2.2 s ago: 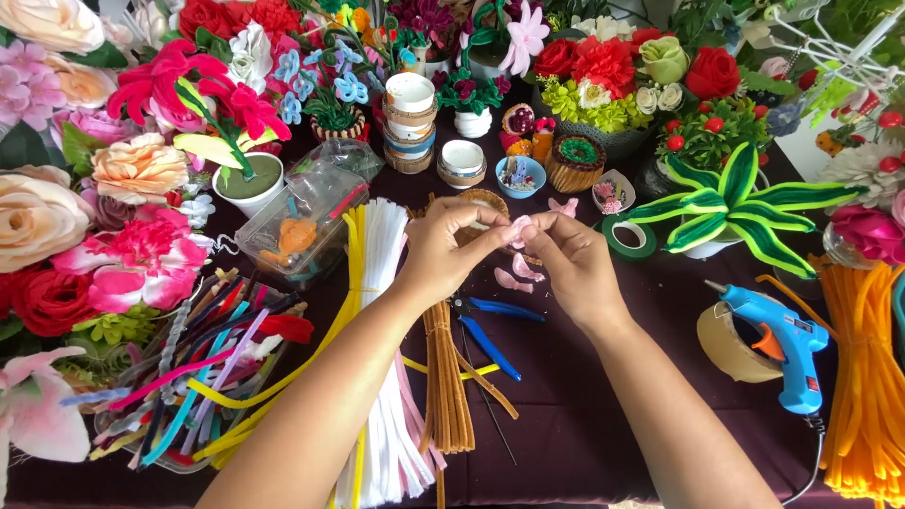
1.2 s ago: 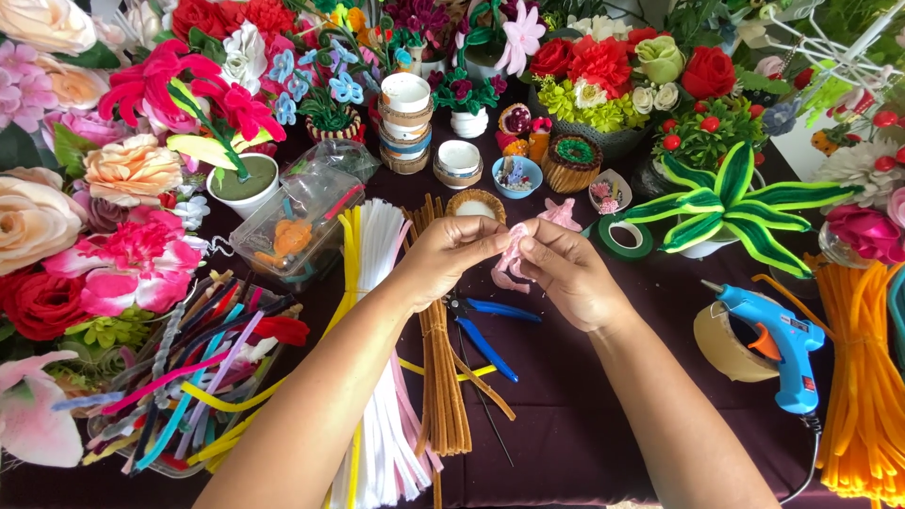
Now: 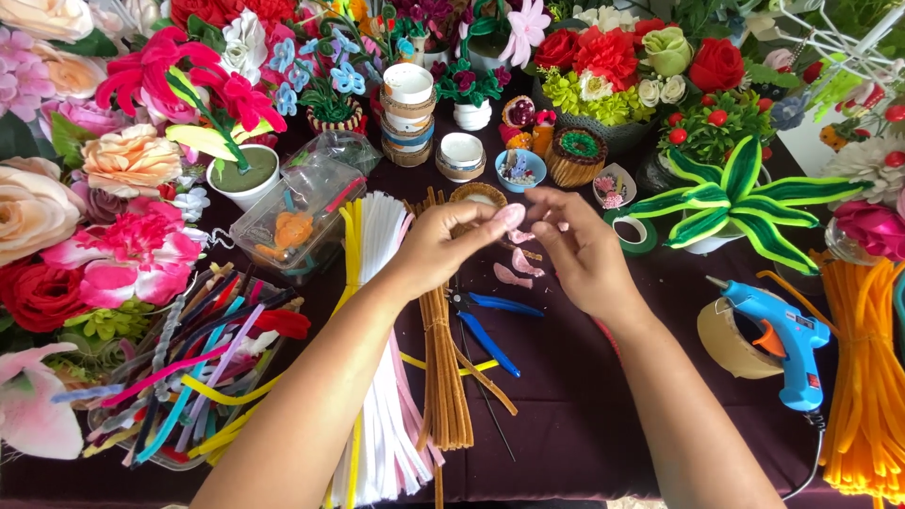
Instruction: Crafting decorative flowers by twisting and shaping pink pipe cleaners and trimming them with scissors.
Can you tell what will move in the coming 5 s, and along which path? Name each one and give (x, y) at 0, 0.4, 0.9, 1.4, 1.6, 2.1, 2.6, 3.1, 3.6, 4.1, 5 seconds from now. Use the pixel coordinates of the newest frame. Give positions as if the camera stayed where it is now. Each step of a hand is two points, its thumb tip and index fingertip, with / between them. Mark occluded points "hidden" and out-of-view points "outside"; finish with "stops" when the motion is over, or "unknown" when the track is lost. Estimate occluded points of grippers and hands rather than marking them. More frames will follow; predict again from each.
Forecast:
pink pipe cleaner petal: (511, 216) (510, 235) (508, 241) (514, 233) (513, 236) (523, 240) (524, 243) (520, 220) (519, 220) (516, 220) (501, 223)
left hand: (510, 225)/(517, 231) (512, 243)/(519, 247) (514, 249)/(520, 248) (518, 240)/(519, 242) (518, 250)/(516, 235) (516, 249)/(510, 242) (515, 253)/(507, 250) (510, 233)/(507, 228) (505, 233)/(507, 234) (508, 230)/(508, 224) (501, 210)/(507, 213)
right hand: (536, 224)/(527, 198) (523, 233)/(514, 223) (525, 236)/(515, 234) (530, 230)/(513, 230) (524, 221)/(515, 225) (533, 223)/(522, 241) (534, 224)/(522, 243) (509, 225)/(512, 233) (514, 229)/(513, 230) (516, 231)/(512, 229) (497, 239)/(494, 234)

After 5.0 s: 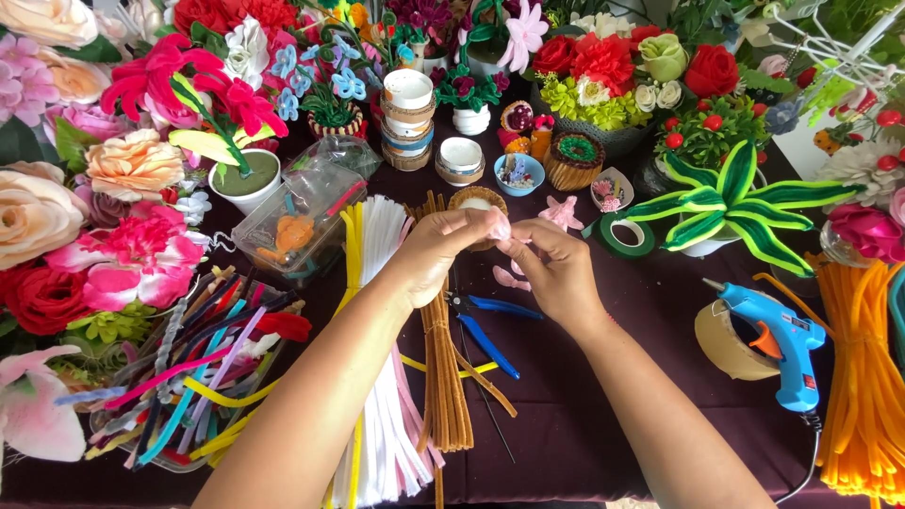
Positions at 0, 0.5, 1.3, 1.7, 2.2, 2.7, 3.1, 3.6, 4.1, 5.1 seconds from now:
pink pipe cleaner petal: (499, 226) (497, 231) (524, 243) (525, 246) (525, 242) (529, 238) (530, 242) (527, 235) (514, 217) (499, 209)
pink pipe cleaner petal: (509, 280) (509, 280) (509, 280) (509, 280) (509, 280) (509, 280) (509, 280) (509, 280) (509, 280) (520, 211)
left hand: (500, 214)/(506, 217) (500, 213)/(503, 230) (522, 251)/(520, 243) (521, 251)/(517, 246) (517, 249)/(511, 246) (510, 245)/(506, 244) (514, 249)/(515, 248) (514, 247)/(513, 241) (507, 228)/(513, 226) (513, 227)/(506, 221)
right hand: (496, 242)/(492, 237) (501, 243)/(499, 243) (518, 226)/(516, 230) (532, 225)/(534, 244) (533, 220)/(535, 247) (539, 214)/(540, 242) (535, 217)/(535, 243) (548, 205)/(537, 243) (529, 212)/(523, 240) (514, 228)/(515, 225)

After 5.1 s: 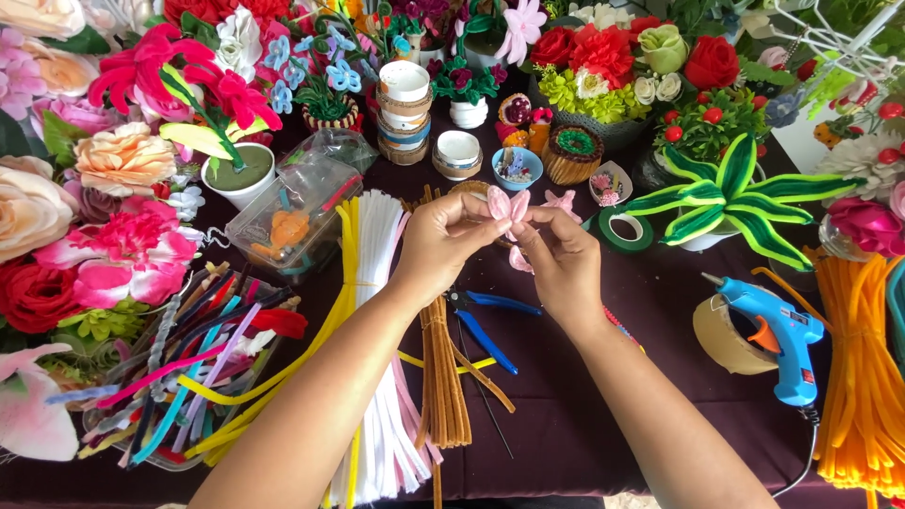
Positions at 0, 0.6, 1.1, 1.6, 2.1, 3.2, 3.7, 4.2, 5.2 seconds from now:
pink pipe cleaner petal: (498, 204) (504, 200) (502, 205) (513, 288) stops
pink pipe cleaner petal: (519, 206) (524, 206) (526, 212) (520, 216) (510, 228) stops
left hand: (511, 223)/(504, 216) (516, 224)/(513, 207) (509, 221)/(511, 216) (521, 225)/(521, 220) (508, 224)/(512, 226) (505, 224)/(505, 228) (510, 235)/(504, 238) (506, 226)/(505, 228) (504, 229)/(502, 228)

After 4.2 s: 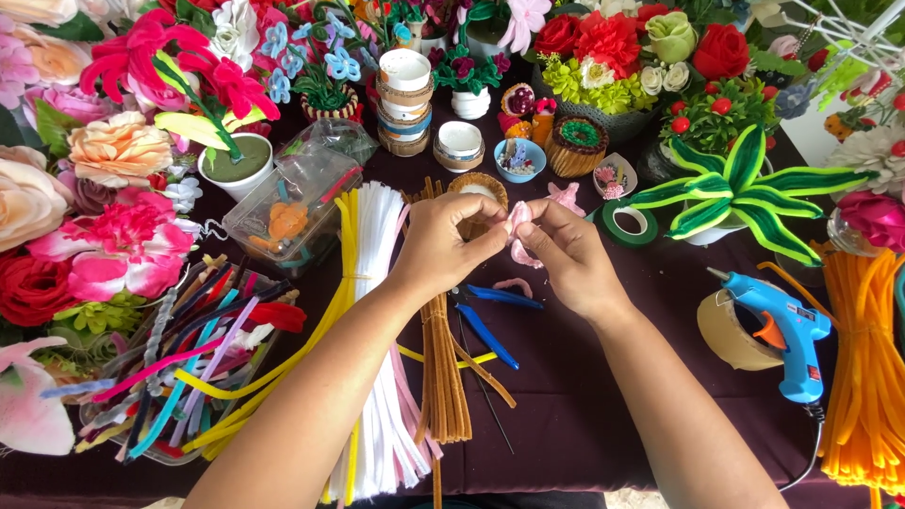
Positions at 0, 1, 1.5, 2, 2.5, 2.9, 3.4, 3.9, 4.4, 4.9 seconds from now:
pink pipe cleaner petal: (518, 218) (512, 218) (514, 216) (517, 219) (518, 218) (515, 223) (520, 221) (524, 237) (531, 225) (535, 223)
left hand: (509, 220)/(507, 221) (506, 223)/(504, 222) (502, 221)/(501, 223) (509, 227)/(505, 225) (512, 227)/(507, 227) (507, 227)/(504, 228) (518, 235)/(519, 227) (516, 244)/(511, 239) (513, 237)/(504, 236) (513, 230)/(511, 235)
right hand: (520, 225)/(510, 225) (513, 226)/(513, 222) (511, 225)/(511, 222) (515, 228)/(512, 230) (515, 228)/(513, 230) (517, 228)/(512, 229) (528, 211)/(518, 224) (527, 218)/(524, 229) (538, 205)/(533, 221) (546, 200)/(539, 216)

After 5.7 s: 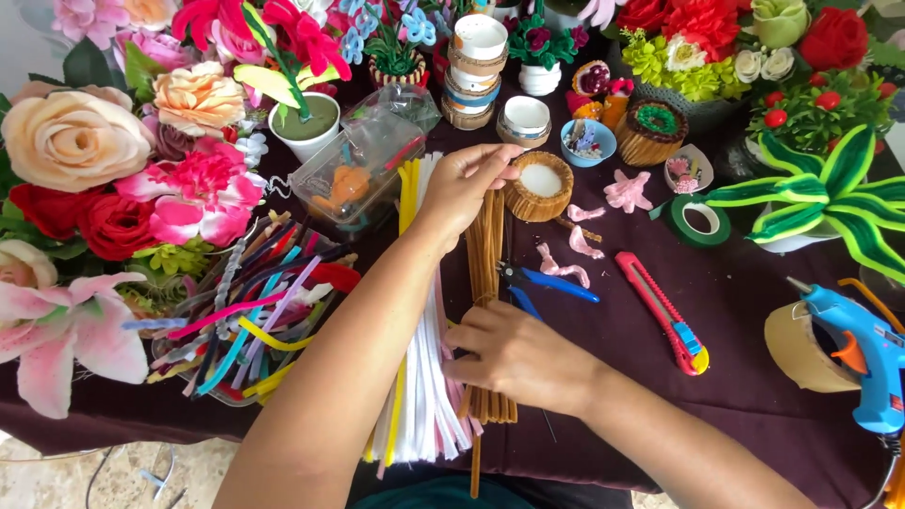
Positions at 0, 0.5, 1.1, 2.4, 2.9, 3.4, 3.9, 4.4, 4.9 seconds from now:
long pink pipe cleaner: (454, 370) (481, 401) (652, 246) (545, 139) (524, 139) (524, 126) (525, 126) (551, 145) (571, 195)
left hand: (511, 153)/(521, 148) (507, 156)/(517, 150) (497, 131)/(543, 173) (562, 173)/(574, 157) (539, 153)/(552, 145) (544, 151)/(557, 149) (543, 153)/(557, 152) (552, 173)/(567, 173) (559, 198)/(571, 207)
right hand: (461, 358)/(460, 376) (484, 399)/(467, 397) (704, 299)/(663, 242) (554, 219)/(549, 225) (556, 214)/(548, 214) (553, 215)/(550, 227) (550, 217)/(543, 232) (595, 195)/(599, 181) (610, 201)/(597, 198)

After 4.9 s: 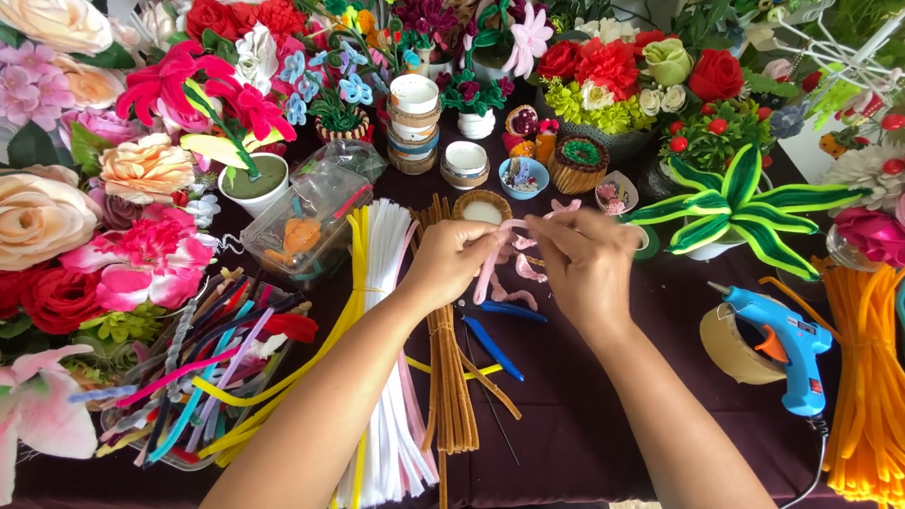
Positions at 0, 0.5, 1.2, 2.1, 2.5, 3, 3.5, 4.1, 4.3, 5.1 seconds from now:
long pink pipe cleaner: (505, 228) (501, 232) (496, 237) (485, 252) (477, 233) (484, 223) (479, 221) (459, 204) (460, 207) (496, 214)
blue-handled cutters: (486, 322) (486, 322) (486, 322) (486, 322) (486, 322) (486, 322) (486, 322) (485, 314) (521, 277) (521, 252)
left hand: (495, 232)/(508, 239) (500, 225)/(508, 212) (501, 227)/(506, 213) (493, 214)/(503, 218) (480, 198)/(487, 189) (488, 201)/(497, 191) (484, 194)/(491, 185) (462, 189)/(467, 174) (466, 191)/(470, 174) (497, 215)/(512, 207)
right hand: (540, 230)/(527, 228) (502, 246)/(509, 229) (502, 255)/(511, 233) (520, 232)/(506, 230) (486, 257)/(473, 278) (485, 259)/(481, 274) (485, 268)/(477, 281) (491, 357)/(504, 301) (523, 307)/(505, 272) (529, 265)/(489, 246)

